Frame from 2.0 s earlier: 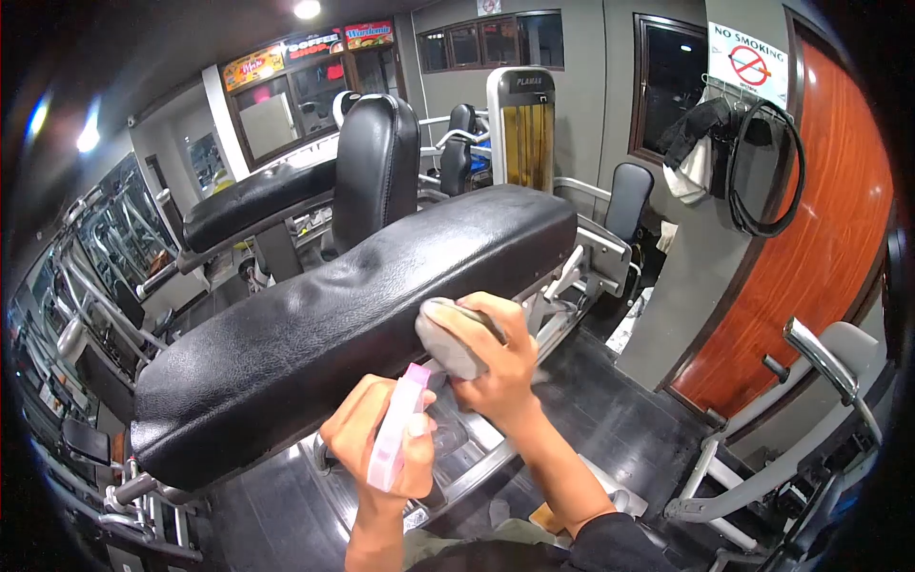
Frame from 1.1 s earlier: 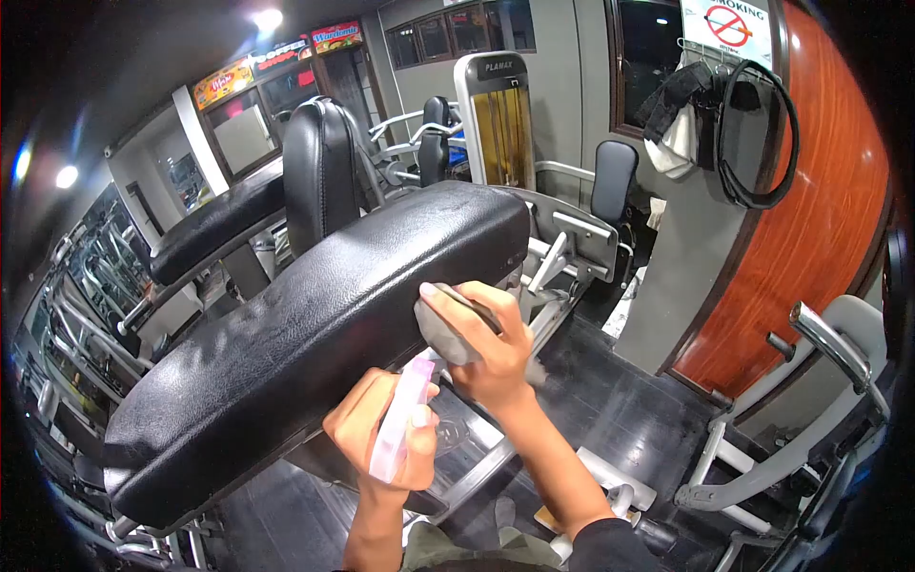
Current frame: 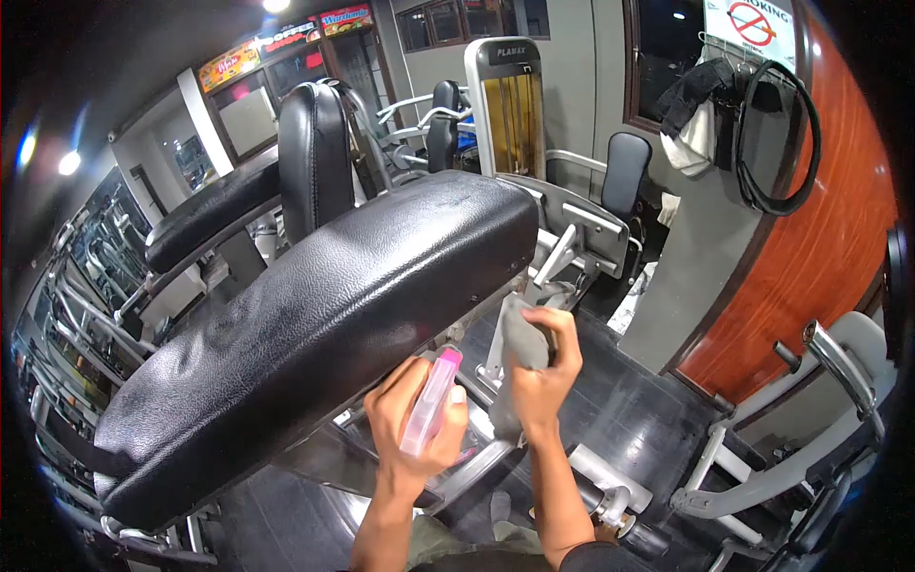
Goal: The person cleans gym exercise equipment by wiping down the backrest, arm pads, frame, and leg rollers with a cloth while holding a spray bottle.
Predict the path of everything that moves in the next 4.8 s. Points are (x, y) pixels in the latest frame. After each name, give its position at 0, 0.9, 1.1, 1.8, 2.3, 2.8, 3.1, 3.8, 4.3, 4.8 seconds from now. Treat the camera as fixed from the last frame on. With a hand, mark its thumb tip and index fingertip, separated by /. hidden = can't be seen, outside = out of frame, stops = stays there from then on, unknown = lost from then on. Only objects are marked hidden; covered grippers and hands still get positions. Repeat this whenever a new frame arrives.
clear spray bottle with pink nozzle: (432, 409) (395, 460) (374, 469) (399, 470) (409, 453) (325, 520) (303, 528) (296, 532) (302, 516) (302, 518)
grey cleaning cloth: (520, 343) (480, 352) (409, 395) (536, 363) (503, 333) (410, 441) (347, 458) (344, 468) (355, 463) (349, 469)
left hand: (459, 391)/(435, 401) (405, 435)/(416, 432) (376, 450)/(393, 444) (411, 452)/(420, 442) (417, 435)/(426, 428) (315, 506)/(329, 492) (297, 511)/(305, 507) (283, 516)/(303, 508) (286, 512)/(306, 494) (285, 512)/(309, 485)
right hand: (513, 340)/(524, 315) (480, 326)/(500, 317) (405, 412)/(402, 380) (539, 344)/(553, 318) (496, 323)/(509, 306) (409, 448)/(403, 413) (348, 463)/(349, 434) (352, 476)/(326, 471) (366, 476)/(341, 474) (350, 476)/(335, 488)

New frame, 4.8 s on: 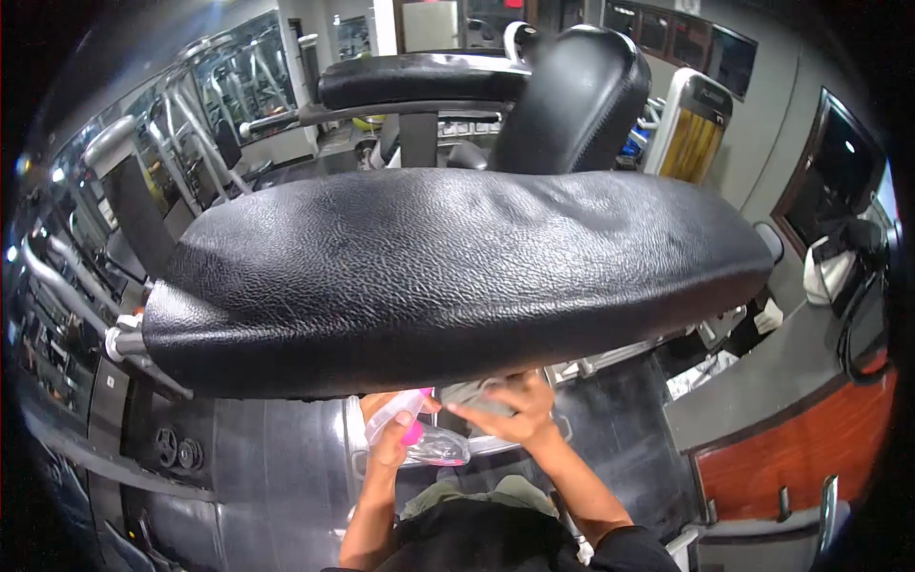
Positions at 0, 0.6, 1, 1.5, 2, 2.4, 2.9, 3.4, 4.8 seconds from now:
clear spray bottle with pink nozzle: (412, 432) (435, 470) (441, 501) (435, 513) (425, 511) (415, 505) (422, 505) (420, 520) (419, 506)
grey cleaning cloth: (476, 398) (529, 378) (472, 416) (458, 433) (480, 417) (504, 388) (469, 442) (445, 443) (445, 459)
left hand: (406, 420)/(429, 397) (451, 453)/(434, 459) (453, 485)/(444, 488) (443, 495)/(443, 497) (433, 497)/(436, 497) (423, 493)/(425, 493) (430, 493)/(433, 494) (425, 507)/(430, 508) (418, 494)/(425, 497)
right hand: (467, 404)/(456, 412) (516, 392)/(515, 369) (482, 419)/(457, 420) (471, 433)/(442, 435) (487, 428)/(470, 420) (505, 400)/(506, 379) (471, 431)/(488, 425) (454, 434)/(475, 424) (456, 443)/(460, 439)

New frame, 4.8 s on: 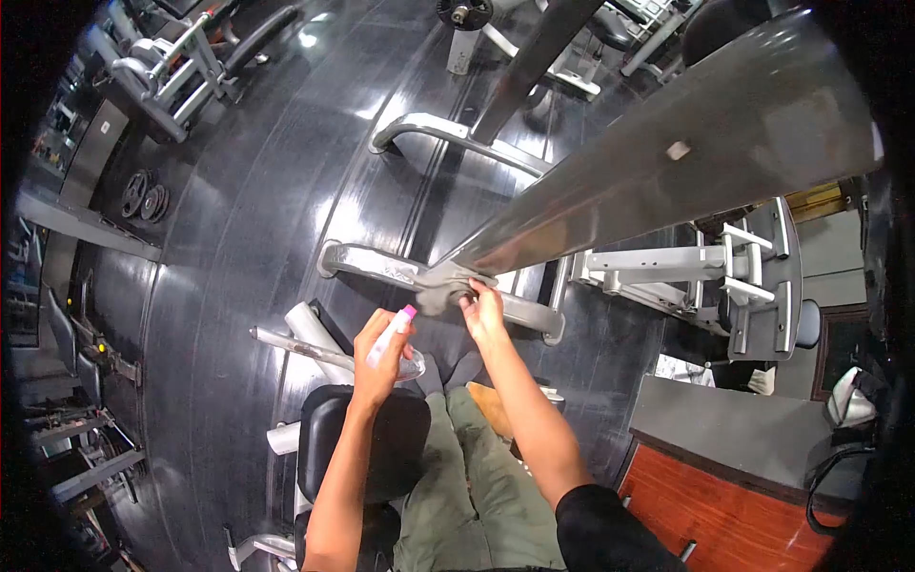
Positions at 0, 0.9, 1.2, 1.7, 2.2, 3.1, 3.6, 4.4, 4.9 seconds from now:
clear spray bottle with pink nozzle: (395, 342) (390, 345) (388, 346) (388, 342) (391, 336) (524, 347) (703, 362) (768, 382) (794, 384)
grey cleaning cloth: (446, 290) (448, 286) (448, 271) (452, 287) (492, 307) (628, 350) (741, 427) (747, 472) (776, 442)
left hand: (403, 324)/(409, 333) (406, 333)/(401, 336) (406, 334)/(400, 336) (404, 329)/(402, 335) (404, 324)/(402, 327) (554, 345)/(548, 342) (726, 372)/(710, 365) (778, 388)/(768, 393) (796, 393)/(790, 395)
right hand: (471, 276)/(478, 274) (468, 282)/(474, 277) (485, 275)/(504, 270) (476, 282)/(480, 274) (521, 298)/(530, 281) (665, 332)/(667, 299) (763, 420)/(769, 401) (762, 468)/(768, 459) (781, 441)/(784, 437)

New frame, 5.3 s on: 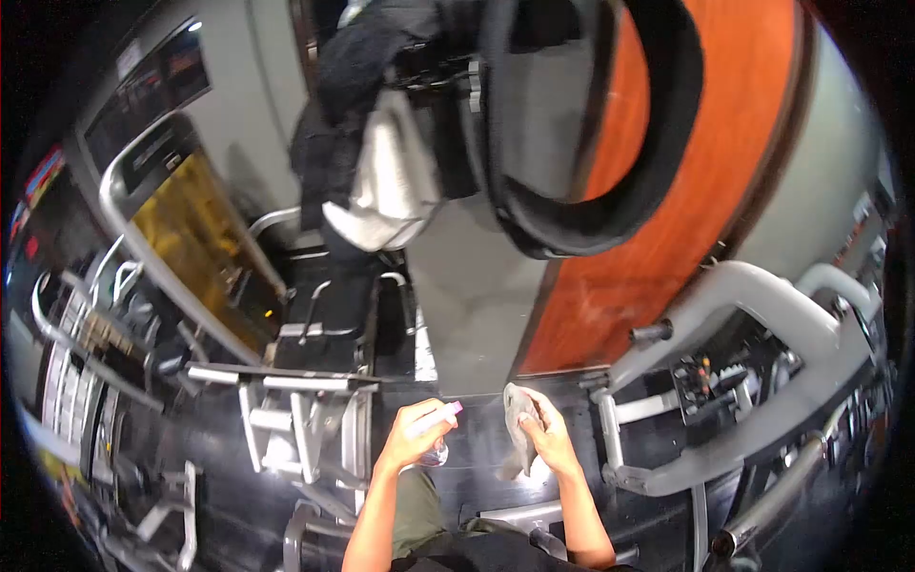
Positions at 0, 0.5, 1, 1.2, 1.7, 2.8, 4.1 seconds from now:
clear spray bottle with pink nozzle: (432, 429) (536, 389) (566, 487) (561, 525) (546, 571) outside outside
grey cleaning cloth: (518, 428) (597, 443) outside outside outside outside outside
left hand: (451, 420)/(452, 422) (554, 393)/(559, 395) (571, 506)/(566, 504) (563, 547)/(561, 543) outside outside outside
right hand: (517, 417)/(519, 392) (602, 444)/(609, 424) outside outside outside outside outside

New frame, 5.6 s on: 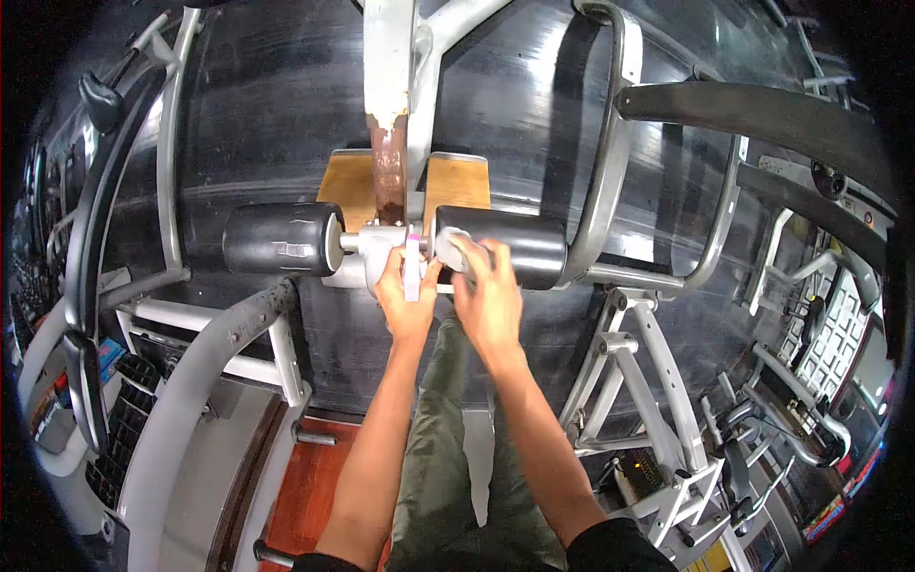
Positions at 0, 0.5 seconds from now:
clear spray bottle with pink nozzle: (412, 267) (421, 247)
grey cleaning cloth: (452, 249) (447, 267)
left hand: (442, 258)/(422, 262) (444, 208)/(419, 202)
right hand: (461, 279)/(459, 242) (444, 290)/(444, 253)

